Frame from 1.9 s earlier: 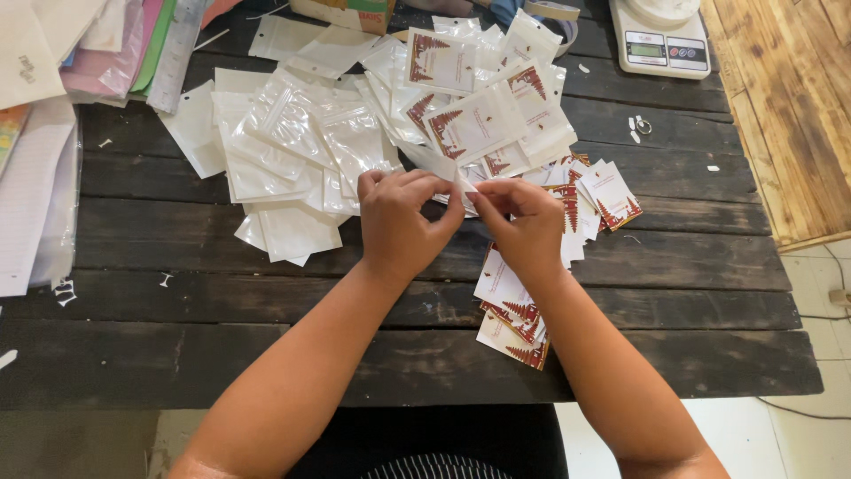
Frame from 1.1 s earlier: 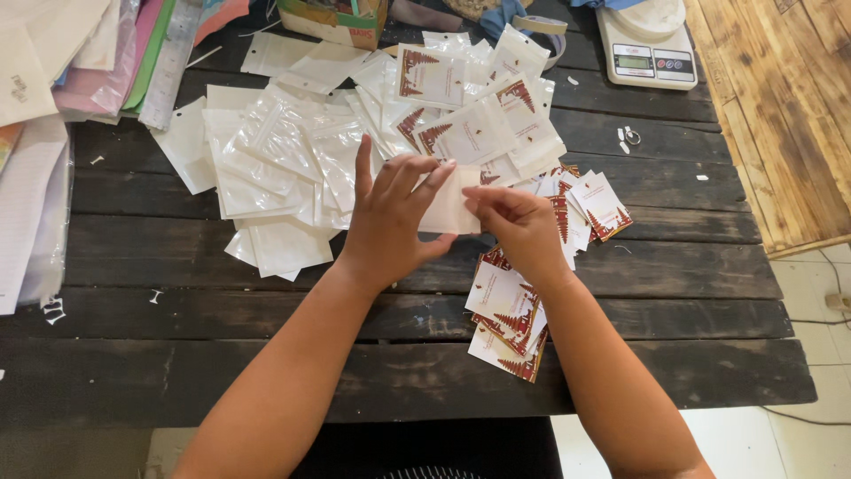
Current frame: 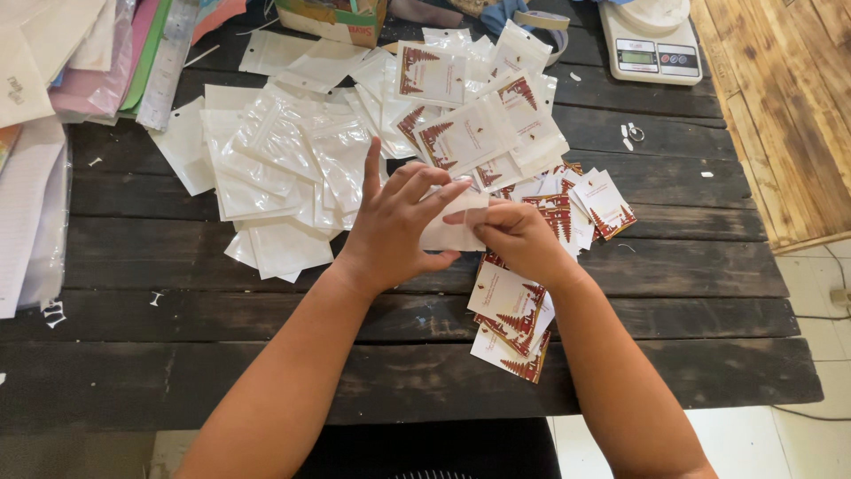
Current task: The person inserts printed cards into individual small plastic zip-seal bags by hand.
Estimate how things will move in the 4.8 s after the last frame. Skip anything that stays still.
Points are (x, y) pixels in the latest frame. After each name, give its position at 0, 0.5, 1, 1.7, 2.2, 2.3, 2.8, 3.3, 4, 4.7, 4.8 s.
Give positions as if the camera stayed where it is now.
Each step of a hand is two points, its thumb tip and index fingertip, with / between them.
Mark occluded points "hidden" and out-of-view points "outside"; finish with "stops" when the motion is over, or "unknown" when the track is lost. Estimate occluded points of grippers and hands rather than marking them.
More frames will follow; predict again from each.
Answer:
small white plastic zip bag: (441, 218) (426, 201) (426, 203) (430, 209) (461, 246) (460, 244) (453, 233) (436, 209) stops
printed card with red trees: hidden (541, 214) (540, 205) (571, 188) (510, 204) (502, 210) (492, 202) (489, 172) (486, 210) stops
printed card with red trees: hidden hidden hidden (531, 197) (517, 220) (514, 225) (498, 250) stops
left hand: (454, 253)/(468, 183) (443, 233)/(441, 166) (445, 238)/(438, 164) (449, 241)/(441, 168) (484, 295)/(482, 208) (482, 291)/(483, 214) (479, 276)/(475, 202) (463, 246)/(450, 174) (440, 242)/(444, 170) stops
right hand: (480, 226)/(463, 224) (558, 191)/(571, 178) (546, 202)/(567, 188) (571, 158)/(591, 163) (524, 167)/(520, 209) (524, 171)/(520, 216) (503, 188)/(509, 188) (501, 188)/(501, 182) (506, 208)/(491, 180) (493, 209)/(488, 182) (495, 210)/(488, 185)

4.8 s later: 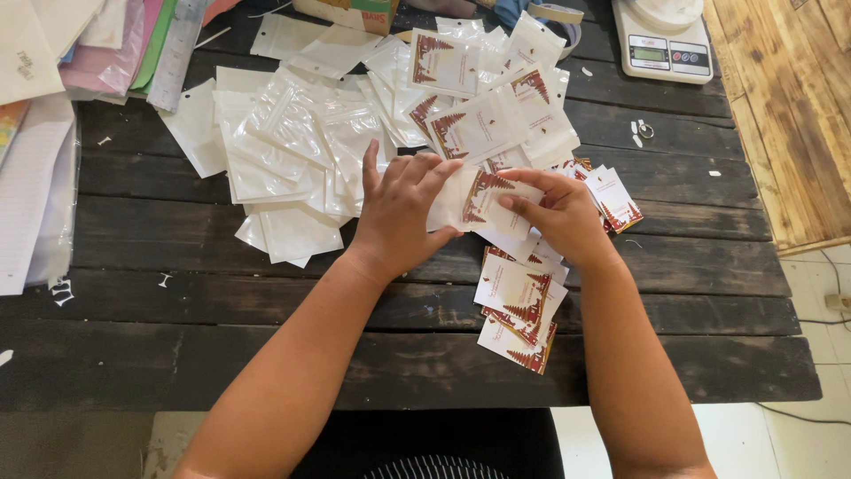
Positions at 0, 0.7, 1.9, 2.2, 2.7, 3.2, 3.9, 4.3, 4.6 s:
small white plastic zip bag: (444, 196) (446, 198) (448, 200) (448, 200) (450, 205) (450, 200) (460, 226) (459, 225) (462, 196)
printed card with red trees: (501, 204) (507, 203) (503, 198) (499, 198) (495, 206) (480, 194) (486, 198) (485, 198) (496, 179)
left hand: (454, 233)/(459, 161) (461, 239)/(462, 164) (463, 243)/(462, 165) (463, 240)/(462, 164) (459, 241)/(466, 171) (467, 245)/(454, 157) (461, 203)/(458, 184) (463, 202)/(460, 181) (441, 181)/(421, 153)
right hand: (506, 200)/(500, 175) (509, 198)/(504, 173) (506, 199)/(507, 162) (505, 203)/(508, 169) (507, 207)/(503, 179) (507, 191)/(506, 168) (512, 184)/(510, 160) (509, 188)/(509, 161) (527, 172)/(532, 149)

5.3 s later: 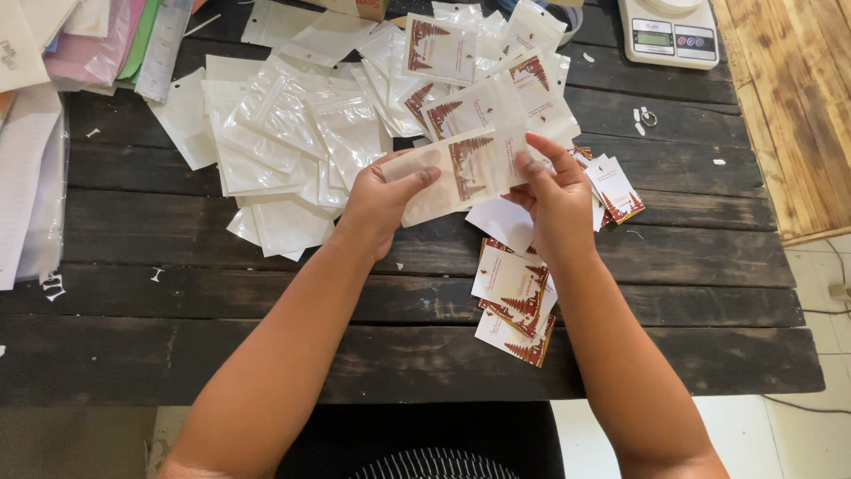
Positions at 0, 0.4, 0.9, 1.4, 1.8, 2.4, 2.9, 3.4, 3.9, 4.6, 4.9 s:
small white plastic zip bag: (449, 176) (444, 181) (444, 181) (444, 183) (446, 188) (448, 192) stops
printed card with red trees: (485, 164) (475, 173) (472, 174) (468, 178) (468, 183) (471, 189) (473, 190) (475, 193) (470, 197) stops
left hand: (442, 170)/(427, 153) (446, 179)/(419, 158) (447, 179)/(419, 156) (445, 182)/(419, 159) (451, 186)/(427, 161) (456, 190)/(433, 163) (456, 193)/(434, 166) (458, 199)/(435, 169) (462, 199)/(441, 171) stops
right hand: (523, 160)/(529, 139) (512, 168)/(516, 145) (512, 167)/(513, 151) (511, 178)/(505, 160) (506, 186)/(504, 169) (502, 194)/(501, 168) (510, 185)/(503, 171) (500, 197)/(497, 174) (505, 200)/(505, 180) (510, 202)/(509, 175) (502, 204)/(504, 176)

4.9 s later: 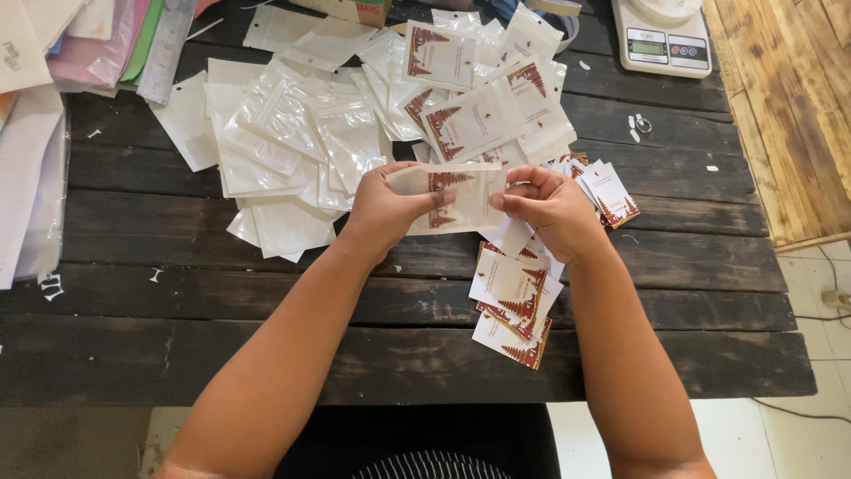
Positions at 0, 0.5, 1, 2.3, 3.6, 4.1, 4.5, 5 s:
small white plastic zip bag: (447, 198) (452, 195) (454, 197) (475, 179) (484, 193) (477, 171) (497, 184) (472, 221)
printed card with red trees: (464, 198) (469, 193) (463, 197) (471, 179) (467, 189) (461, 173) (491, 200) (470, 239)
left hand: (462, 198)/(438, 172) (457, 196)/(445, 175) (456, 198)/(447, 177) (439, 168)/(437, 170) (448, 184)/(448, 180) (440, 172)/(440, 172) (487, 238)/(478, 222) (467, 193)/(461, 192)
right hand: (499, 206)/(501, 180) (506, 198)/(498, 181) (503, 201)/(499, 190) (498, 189)/(494, 176) (491, 202)/(491, 182) (535, 160)/(510, 171) (525, 164)/(517, 159) (466, 192)/(468, 194)

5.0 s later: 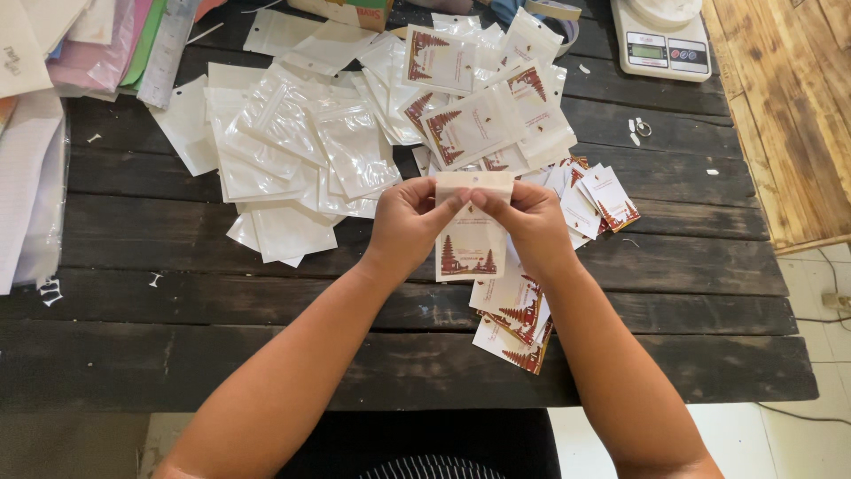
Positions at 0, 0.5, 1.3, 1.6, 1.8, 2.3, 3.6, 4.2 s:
small white plastic zip bag: (472, 226) (468, 220) (474, 217) (468, 211) (468, 209) (484, 193) (530, 116) (530, 116)
printed card with red trees: (471, 243) (467, 236) (473, 234) (465, 226) (464, 224) (481, 211) (512, 107) (512, 107)
small white plastic zip bag: (355, 148) (355, 148) (355, 148) (355, 148) (355, 148) (355, 148) (418, 152) (472, 144)
left hand: (467, 198)/(461, 196) (463, 195)/(458, 192) (462, 181)/(467, 190) (451, 183)/(450, 185) (450, 192)/(436, 184) (418, 159)/(423, 158) (381, 152)/(389, 154) (407, 165)/(394, 131)
right hand: (466, 197)/(468, 199) (479, 185)/(463, 188) (486, 182)/(483, 185) (495, 175)/(483, 179) (496, 180)/(494, 182) (524, 168)/(515, 167) (535, 157)/(495, 162) (511, 171)/(509, 173)

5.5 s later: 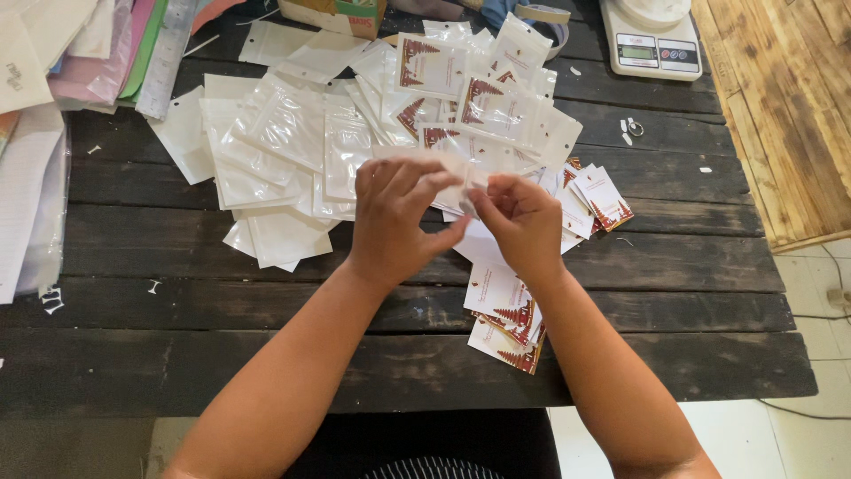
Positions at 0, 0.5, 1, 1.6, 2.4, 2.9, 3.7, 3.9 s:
small white plastic zip bag: (436, 176) (437, 197) (438, 210) (415, 183) (417, 224) (425, 225) (434, 219) (434, 217)
printed card with red trees: (483, 245) (483, 245) (483, 245) (474, 236) (485, 198) (481, 185) (471, 165) (470, 163)
left hand: (462, 214)/(456, 182) (457, 230)/(452, 158) (457, 237)/(456, 168) (445, 212)/(408, 144) (429, 194)/(461, 190) (434, 205)/(463, 196) (464, 236)/(454, 175) (463, 231)/(451, 172)
right hand: (474, 195)/(482, 188) (473, 199)/(468, 192) (460, 216)/(445, 199) (469, 250)/(475, 204) (504, 216)/(518, 206) (516, 191)/(527, 206) (510, 173)/(512, 172) (514, 169)/(507, 172)

